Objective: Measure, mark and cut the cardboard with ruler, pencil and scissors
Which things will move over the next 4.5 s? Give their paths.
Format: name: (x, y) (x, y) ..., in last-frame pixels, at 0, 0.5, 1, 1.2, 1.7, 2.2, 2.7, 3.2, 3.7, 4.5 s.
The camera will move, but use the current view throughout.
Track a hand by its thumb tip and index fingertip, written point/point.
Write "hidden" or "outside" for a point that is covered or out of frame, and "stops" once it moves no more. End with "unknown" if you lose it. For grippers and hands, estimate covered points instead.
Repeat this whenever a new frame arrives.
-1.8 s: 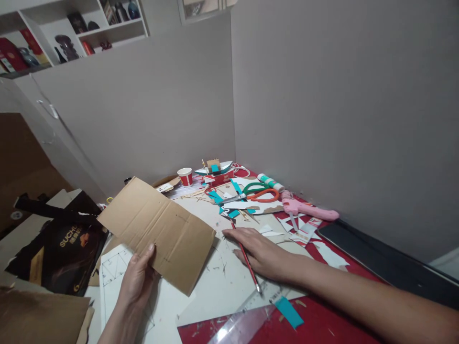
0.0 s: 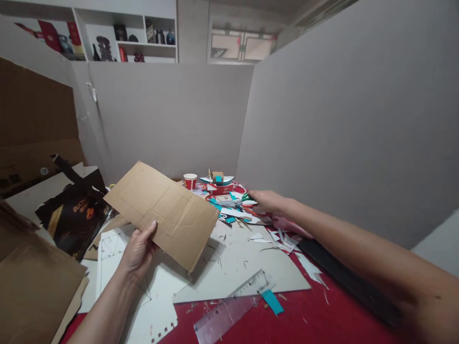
brown cardboard sheet with pencil marks: (164, 214) (150, 200) (128, 164) (141, 164) (146, 176) (148, 176) (147, 178) (139, 176) (151, 174) (170, 191)
red pencil: (219, 236) (195, 257) stops
scissors with orange and green handles: (245, 200) (261, 214) (225, 256) (217, 233) (228, 232) (228, 233) (230, 233) (227, 226) (227, 229) (235, 235)
left hand: (158, 222)/(160, 219) (150, 218)/(148, 216) (154, 180)/(148, 179) (174, 177)/(170, 175) (195, 183)/(189, 188) (197, 184)/(193, 192) (196, 186)/(188, 196) (194, 186)/(190, 197) (197, 188)/(190, 196) (218, 200)/(215, 209)
right hand: (247, 204)/(246, 199) (249, 223)/(248, 230) (216, 265)/(214, 266) (211, 242)/(206, 245) (227, 241)/(212, 242) (225, 241)/(219, 248) (224, 237)/(228, 250) (222, 231)/(219, 245) (220, 236)/(224, 249) (234, 243)/(222, 258)

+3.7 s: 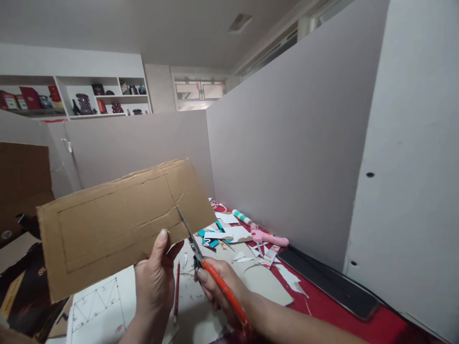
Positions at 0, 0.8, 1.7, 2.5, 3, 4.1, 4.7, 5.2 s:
brown cardboard sheet with pencil marks: (125, 226) (145, 237) hidden (128, 285) (131, 282) (131, 295) (133, 303) (130, 306)
scissors with orange and green handles: (202, 263) (209, 267) (203, 285) (204, 294) (205, 298) (204, 301) stops
left hand: (167, 230)/(164, 237) (187, 237)/(189, 244) unknown
right hand: (194, 271)/(206, 284) (206, 276)/(205, 294) (205, 297)/(217, 322) (199, 308)/(210, 318) (199, 310)/(211, 324) (198, 312)/(214, 327) (197, 316)/(212, 330) (197, 316)/(213, 329)

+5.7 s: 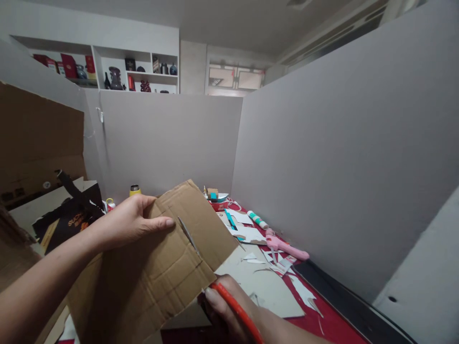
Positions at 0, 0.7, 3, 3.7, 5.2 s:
brown cardboard sheet with pencil marks: (149, 269) (141, 272) (144, 282) (134, 282) (138, 289)
scissors with orange and green handles: (208, 283) (209, 284) (215, 289) (225, 277) (214, 276)
left hand: (176, 226)/(171, 225) (170, 227)/(167, 227) (168, 223)/(168, 227) (157, 217)/(162, 219) (167, 227)/(166, 231)

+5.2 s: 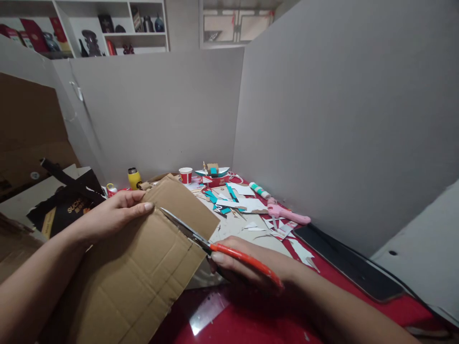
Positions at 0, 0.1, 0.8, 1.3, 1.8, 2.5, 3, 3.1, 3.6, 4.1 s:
brown cardboard sheet with pencil marks: (135, 268) (135, 268) (134, 276) (130, 284) (132, 281) (188, 190) (189, 184) (186, 183) (119, 155) (125, 163)
scissors with orange and green handles: (211, 248) (210, 248) (205, 251) (205, 254) (207, 256) (223, 218) (222, 219) (221, 217) (210, 236) (212, 230)
left hand: (159, 207)/(161, 211) (158, 207)/(157, 212) (161, 209)/(161, 213) (159, 219)/(163, 213) (159, 212)/(166, 211) (182, 217)/(181, 227) (184, 202)/(191, 196) (181, 200)/(186, 194) (138, 178)/(134, 188) (126, 184)/(124, 186)
right hand: (212, 255)/(228, 277) (210, 255)/(221, 277) (203, 261)/(223, 281) (202, 259)/(215, 288) (207, 263)/(215, 292) (222, 213)/(209, 237) (222, 218)/(208, 237) (222, 217)/(208, 237) (220, 237)/(195, 258) (220, 229)/(201, 257)

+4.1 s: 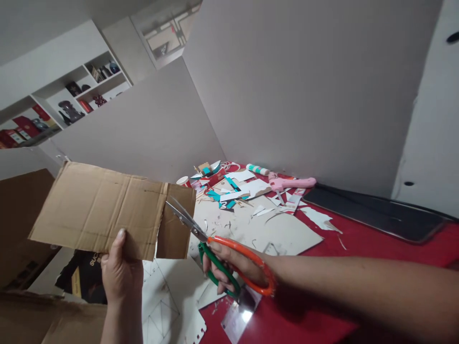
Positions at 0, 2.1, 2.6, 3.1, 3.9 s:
brown cardboard sheet with pencil marks: (115, 212) (97, 237) (106, 235) (128, 238) (164, 243)
scissors with orange and green handles: (207, 242) (205, 268) (204, 258) (209, 236) (213, 235)
left hand: (121, 229)/(122, 231) (121, 245)/(122, 228) (120, 249)/(120, 235) unknown
right hand: (208, 240)/(208, 271) (206, 271)/(216, 303) (205, 251)/(209, 293) (210, 231)/(206, 263) (210, 232)/(210, 263)

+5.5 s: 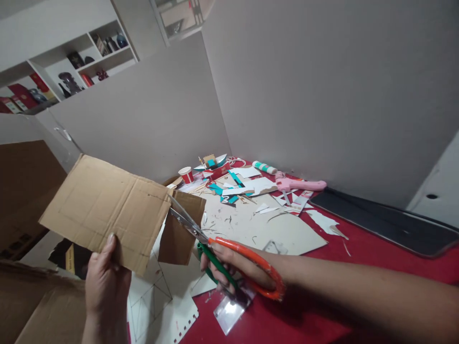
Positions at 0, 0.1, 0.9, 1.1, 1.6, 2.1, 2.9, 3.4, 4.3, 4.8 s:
brown cardboard sheet with pencil marks: hidden (121, 213) (132, 233) (131, 229) (142, 251) (179, 238) (179, 220) (187, 212) (126, 224) (87, 237)
scissors with orange and green handles: (206, 243) (205, 244) (210, 235) (209, 261) (239, 241) (238, 202) (245, 199) (256, 197) (224, 226) (205, 281)
right hand: (208, 241)/(206, 271) (209, 245)/(205, 273) (211, 235)/(208, 263) (205, 269)/(214, 281) (216, 262)/(219, 250) (212, 228)/(219, 220) (217, 220)/(224, 214) (220, 214)/(228, 211) (219, 232)/(216, 248) (200, 288)/(226, 315)

